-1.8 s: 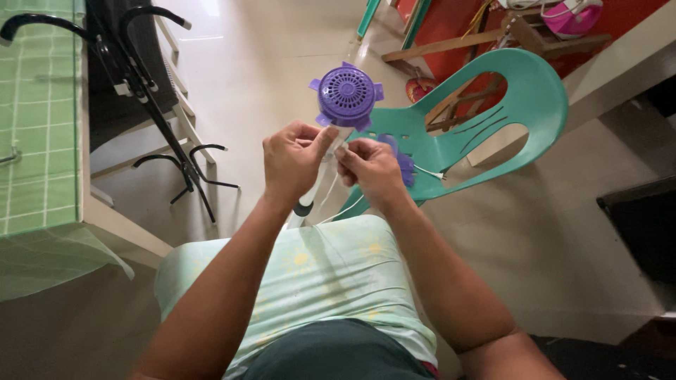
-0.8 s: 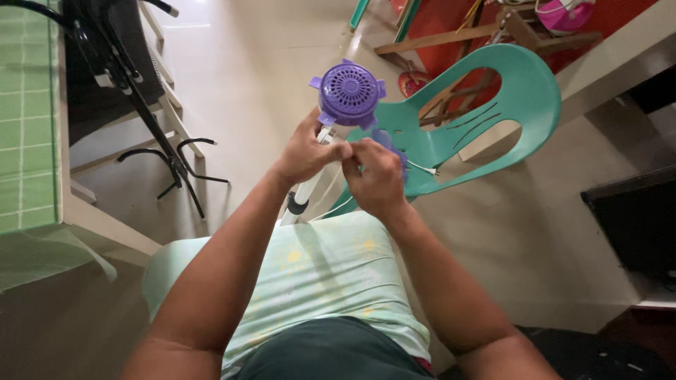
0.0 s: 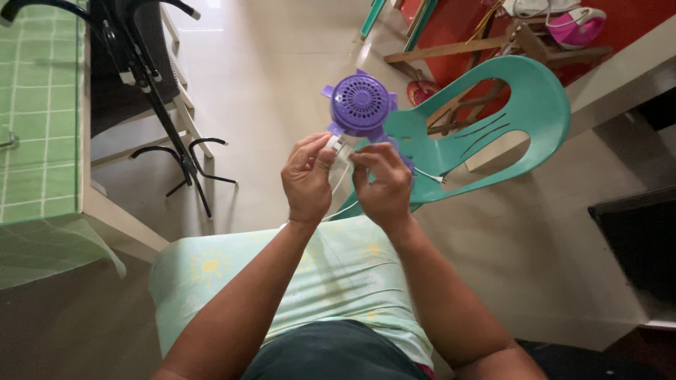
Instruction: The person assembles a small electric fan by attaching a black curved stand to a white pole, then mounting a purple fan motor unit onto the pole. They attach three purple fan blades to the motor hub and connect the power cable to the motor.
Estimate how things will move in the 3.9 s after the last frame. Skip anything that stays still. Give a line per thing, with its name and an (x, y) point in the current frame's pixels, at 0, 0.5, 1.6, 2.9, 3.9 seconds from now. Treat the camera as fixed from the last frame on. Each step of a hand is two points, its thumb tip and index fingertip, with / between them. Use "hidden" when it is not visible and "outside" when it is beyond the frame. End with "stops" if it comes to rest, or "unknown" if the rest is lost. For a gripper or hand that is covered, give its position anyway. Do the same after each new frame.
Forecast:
white fan pole with black collar: (320, 172) (317, 179) (325, 178) (324, 179) (330, 182)

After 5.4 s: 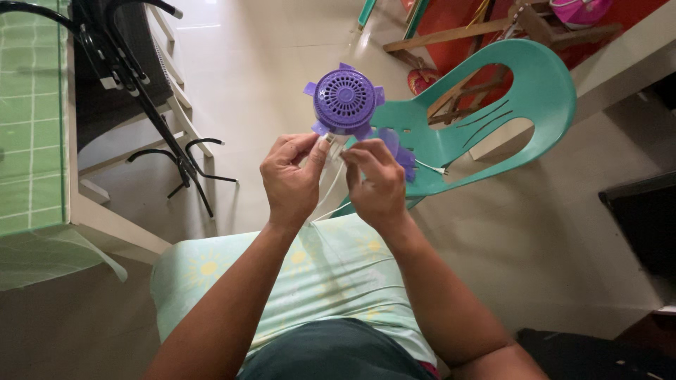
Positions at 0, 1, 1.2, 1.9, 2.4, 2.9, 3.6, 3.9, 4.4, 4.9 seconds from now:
white fan pole with black collar: (321, 179) (319, 183) (320, 183) (314, 185) (310, 187) (309, 190) stops
left hand: (324, 142)/(321, 134) (324, 143)/(323, 139) (324, 143)/(322, 140) (324, 141)/(320, 138) (311, 146)/(321, 141) (315, 129)/(321, 139) (311, 152)/(318, 147) (316, 142)/(318, 150) (311, 151)/(319, 148) (315, 144)/(315, 147)

